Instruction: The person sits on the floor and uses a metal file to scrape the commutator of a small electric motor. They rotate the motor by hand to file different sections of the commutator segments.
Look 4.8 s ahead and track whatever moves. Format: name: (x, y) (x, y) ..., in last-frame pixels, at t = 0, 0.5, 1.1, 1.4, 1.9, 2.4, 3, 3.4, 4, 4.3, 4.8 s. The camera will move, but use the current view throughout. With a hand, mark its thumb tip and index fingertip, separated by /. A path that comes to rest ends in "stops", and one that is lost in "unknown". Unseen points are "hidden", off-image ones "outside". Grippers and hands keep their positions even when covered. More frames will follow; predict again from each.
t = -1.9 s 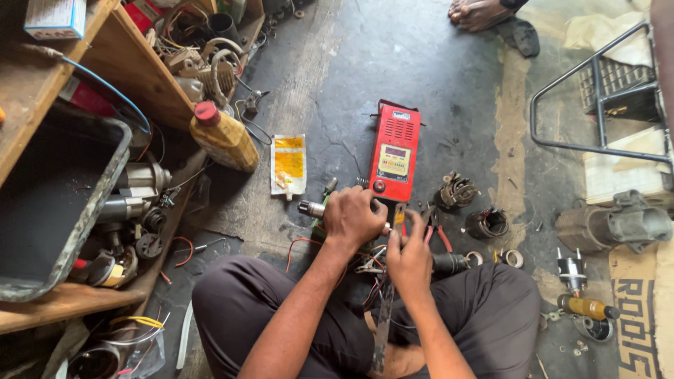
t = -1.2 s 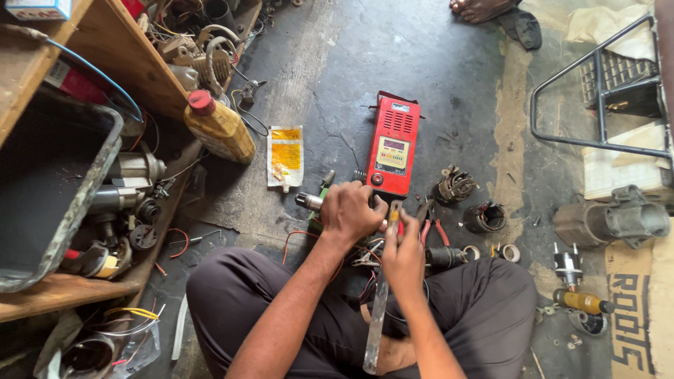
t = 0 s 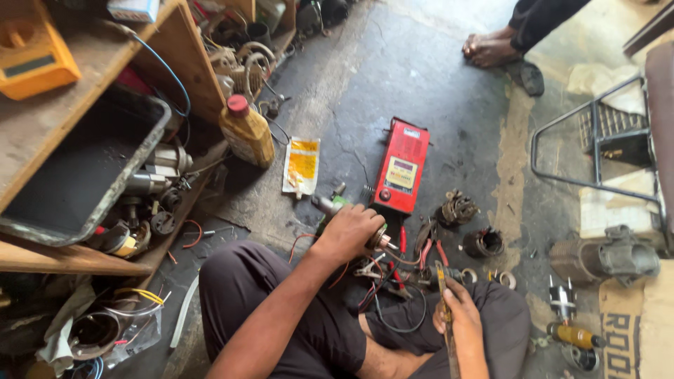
small motor armature with commutator: (354, 224) (389, 232) (386, 225) (389, 224) (381, 223) (386, 221) (383, 227) (386, 229) stops
flat metal file blade with yellow paint: (450, 335) (443, 321) (448, 307) (464, 313) (480, 302) (473, 311) (432, 310) (422, 308) (419, 310) stops
left hand: (374, 247)/(380, 224) (405, 245)/(400, 217) (402, 234)/(398, 214) (400, 239)/(390, 202) (405, 231)/(395, 219) (411, 237)/(401, 220) (411, 238)/(398, 225) (413, 240)/(401, 228) stops
right hand: (447, 293)/(441, 280) (442, 292)/(440, 280) (449, 288)/(441, 276) (463, 292)/(452, 277) (490, 318)/(482, 266) (446, 286)/(432, 274) (396, 279)/(401, 263) (391, 277)/(398, 265) stops

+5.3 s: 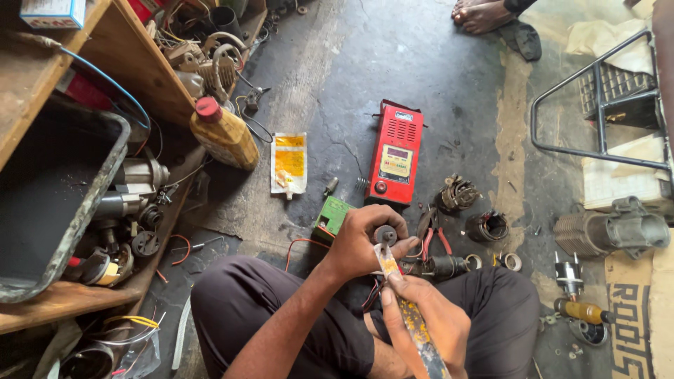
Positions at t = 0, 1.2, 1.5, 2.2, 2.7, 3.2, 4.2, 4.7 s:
flat metal file blade with yellow paint: (419, 333) (422, 330) (421, 324) (427, 323) (430, 319) (423, 314) (419, 306) (419, 303)
left hand: (415, 243)/(400, 233) (414, 241)/(398, 233) (412, 234)/(397, 228) (409, 243)/(395, 229) (405, 243)/(396, 221) (401, 242)/(395, 221) (396, 243)/(379, 223) (389, 238)/(390, 221)
right hand: (387, 285)/(396, 275) (386, 288)/(394, 273) (385, 283)/(389, 273) (396, 284)/(407, 269) (402, 279)/(409, 269) (396, 270)/(408, 261) stops

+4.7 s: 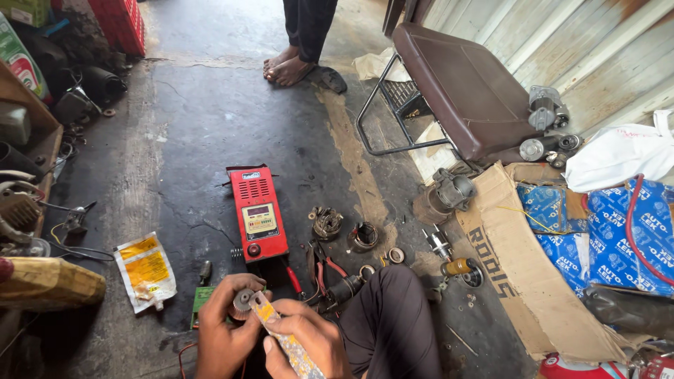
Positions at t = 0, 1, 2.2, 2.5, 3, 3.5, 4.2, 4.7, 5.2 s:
flat metal file blade with yellow paint: (299, 358) (302, 363) (308, 368) (331, 362) (321, 359) (315, 367) stops
left hand: (263, 304)/(256, 289) (266, 306)/(246, 296) (269, 298)/(248, 298) (277, 305)/(258, 297) (279, 298)/(264, 294) (280, 297)/(260, 301) stops

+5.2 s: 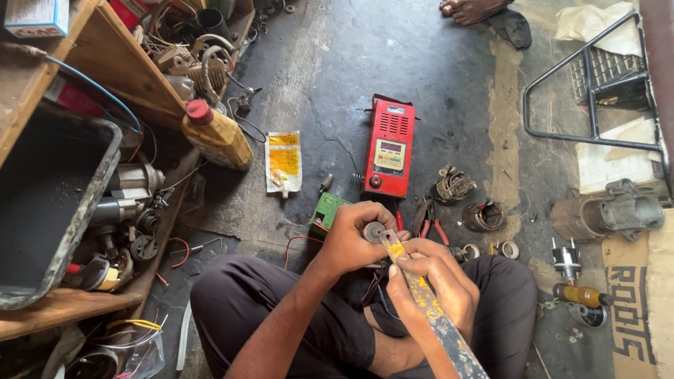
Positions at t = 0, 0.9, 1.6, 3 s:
flat metal file blade with yellow paint: (437, 316) (509, 316) (527, 307) (524, 279)
left hand: (406, 239)/(389, 234) (405, 238)/(393, 219) (387, 240)/(385, 227) (391, 242)/(391, 218)
right hand: (396, 271)/(405, 266) (446, 267)/(451, 260) (455, 261)/(444, 248) (442, 238)/(436, 229)

